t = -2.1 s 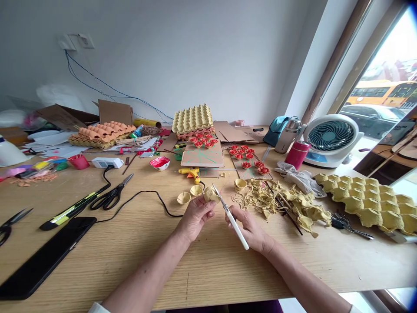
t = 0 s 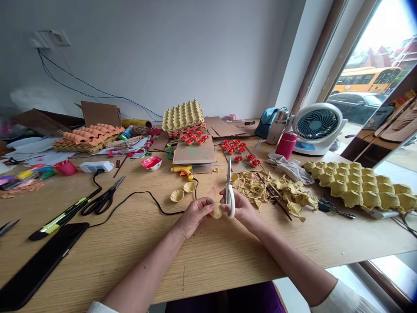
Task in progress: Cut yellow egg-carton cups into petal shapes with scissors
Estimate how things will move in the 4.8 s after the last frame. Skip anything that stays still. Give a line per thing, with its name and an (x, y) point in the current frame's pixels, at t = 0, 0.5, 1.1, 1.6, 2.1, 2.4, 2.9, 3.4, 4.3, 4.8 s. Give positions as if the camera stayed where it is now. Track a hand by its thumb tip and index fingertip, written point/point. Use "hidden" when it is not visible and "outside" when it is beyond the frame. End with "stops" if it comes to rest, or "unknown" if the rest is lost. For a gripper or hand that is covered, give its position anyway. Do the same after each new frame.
white-handled scissors: (229, 190) (225, 204) (221, 205) (220, 207) (220, 209) (221, 210) (221, 211) (220, 213) (229, 198) (223, 197)
yellow egg-carton cup: (217, 210) (209, 198) (197, 197) (199, 198) (201, 200) (201, 201) (201, 201) (198, 200) (205, 207) (214, 218)
left hand: (215, 204)/(213, 209) (206, 197)/(205, 197) (204, 195)/(204, 196) (207, 198)/(207, 198) (209, 201)/(209, 199) (210, 201)/(210, 199) (209, 201)/(210, 200) (208, 204)/(207, 206) (208, 204)/(201, 208) (219, 216)/(214, 204)
right hand: (220, 205)/(222, 197) (222, 208)/(229, 210) (222, 211)/(226, 210) (221, 212)/(224, 207) (220, 215)/(224, 207) (220, 216)/(227, 213) (220, 217)/(229, 217) (220, 220)/(228, 220) (223, 203)/(228, 210) (216, 215)/(221, 208)

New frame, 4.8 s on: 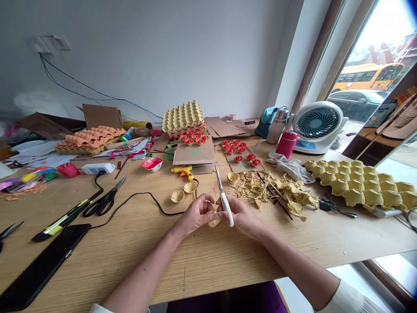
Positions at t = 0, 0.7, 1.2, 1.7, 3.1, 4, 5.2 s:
white-handled scissors: (223, 197) (231, 192) (225, 213) (222, 208) (222, 212) (223, 211) (225, 197)
yellow egg-carton cup: (214, 218) (216, 202) (199, 190) (202, 191) (203, 197) (202, 192) (207, 194)
left hand: (219, 216)/(214, 204) (218, 208)/(216, 192) (201, 195)/(197, 180) (205, 197)/(199, 183) (210, 201)/(205, 192) (207, 200)/(202, 185) (209, 201)/(204, 189)
right hand: (217, 215)/(222, 208) (219, 210)/(224, 200) (225, 202)/(219, 222) (218, 211)/(220, 219) (216, 217)/(219, 219) (217, 215)/(223, 220) (218, 207)/(220, 207)

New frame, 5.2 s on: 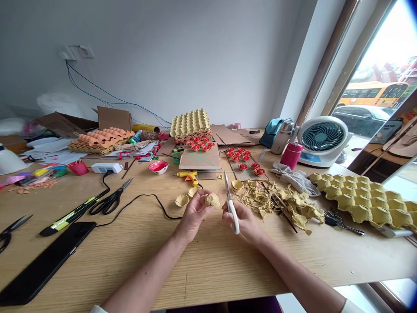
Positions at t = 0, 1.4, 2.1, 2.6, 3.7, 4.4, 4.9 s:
white-handled scissors: (231, 204) (232, 207) (223, 214) (224, 216) (225, 219) (224, 218) (233, 203)
yellow egg-carton cup: (212, 200) (213, 205) (207, 203) (208, 205) (206, 205) (206, 207) (215, 219)
left hand: (215, 206)/(210, 194) (216, 205)/(215, 200) (210, 201)/(209, 200) (215, 206)/(215, 203) (214, 207)/(214, 206) (211, 210)/(211, 206) (219, 220)/(217, 205)
right hand: (223, 214)/(224, 214) (228, 206)/(227, 218) (225, 219)/(229, 219) (224, 222)/(228, 217) (225, 226)/(232, 226) (226, 225)/(233, 227) (224, 215)/(228, 214)

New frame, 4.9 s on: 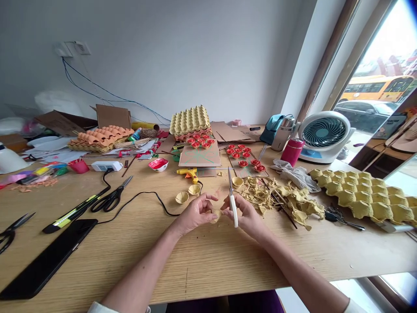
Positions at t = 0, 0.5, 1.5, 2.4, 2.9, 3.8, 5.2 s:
white-handled scissors: (233, 199) (236, 195) (238, 194) (225, 213) (226, 214) (227, 213) (237, 196)
yellow egg-carton cup: (214, 216) (219, 210) (216, 202) (207, 195) (209, 198) (208, 195) (220, 204)
left hand: (219, 216)/(217, 202) (224, 223)/(222, 196) (219, 208)/(217, 193) (211, 201)/(207, 189) (214, 203)/(210, 193) (213, 202)/(208, 191) (221, 210)/(217, 202)
right hand: (224, 212)/(227, 211) (226, 208)/(229, 203) (226, 206)/(230, 201) (219, 219)/(220, 219) (220, 220)/(222, 220) (222, 218)/(226, 223) (224, 207)/(228, 204)

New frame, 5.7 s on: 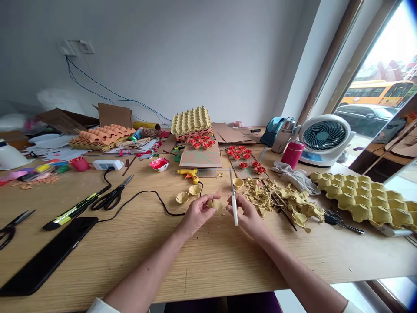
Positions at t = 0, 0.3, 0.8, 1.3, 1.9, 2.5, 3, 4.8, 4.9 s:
white-handled scissors: (234, 198) (227, 208) (224, 211) (225, 210) (224, 211) (224, 214) (224, 215) hidden (237, 196)
yellow egg-carton cup: (215, 204) (211, 204) (207, 199) (206, 199) (205, 199) (205, 200) (205, 199) (220, 209) (220, 207)
left hand: (219, 210)/(220, 198) (215, 205)/(214, 200) (208, 197)/(205, 194) (209, 198)/(205, 195) (213, 202)/(208, 198) (214, 203)/(209, 198) (216, 203)/(209, 197) (224, 219)/(222, 199) (221, 212)/(219, 197)
right hand: (226, 207)/(230, 208) (224, 212)/(229, 217) (225, 216)/(231, 220) (227, 215)/(231, 215) (225, 217)/(229, 212) (225, 221)/(230, 217) (225, 221)/(232, 222) unknown

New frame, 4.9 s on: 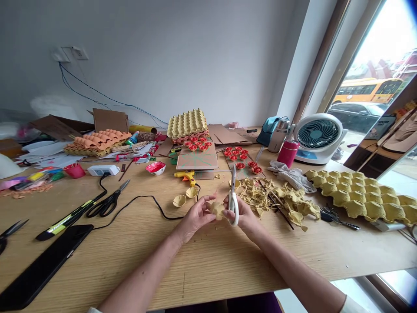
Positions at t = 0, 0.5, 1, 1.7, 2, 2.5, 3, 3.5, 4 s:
white-handled scissors: (233, 197) (230, 200) (225, 214) stops
yellow egg-carton cup: (217, 210) (213, 202) (204, 196) (204, 196) (205, 198) (206, 200) (206, 199) (205, 198) (204, 195)
left hand: (217, 214)/(216, 199) (215, 209)/(211, 194) (206, 202)/(201, 189) (206, 202)/(202, 190) (209, 204)/(205, 193) (211, 205)/(206, 195) (211, 204)/(207, 193) (211, 204)/(206, 193) (209, 203)/(204, 188)
right hand: (223, 210)/(225, 204) (219, 215)/(224, 209) (226, 207)/(220, 225) (216, 219)/(216, 224) (217, 220)/(218, 224) (218, 221)/(219, 222) (218, 221)/(221, 222) (218, 223)/(223, 221) (220, 221)/(224, 223)

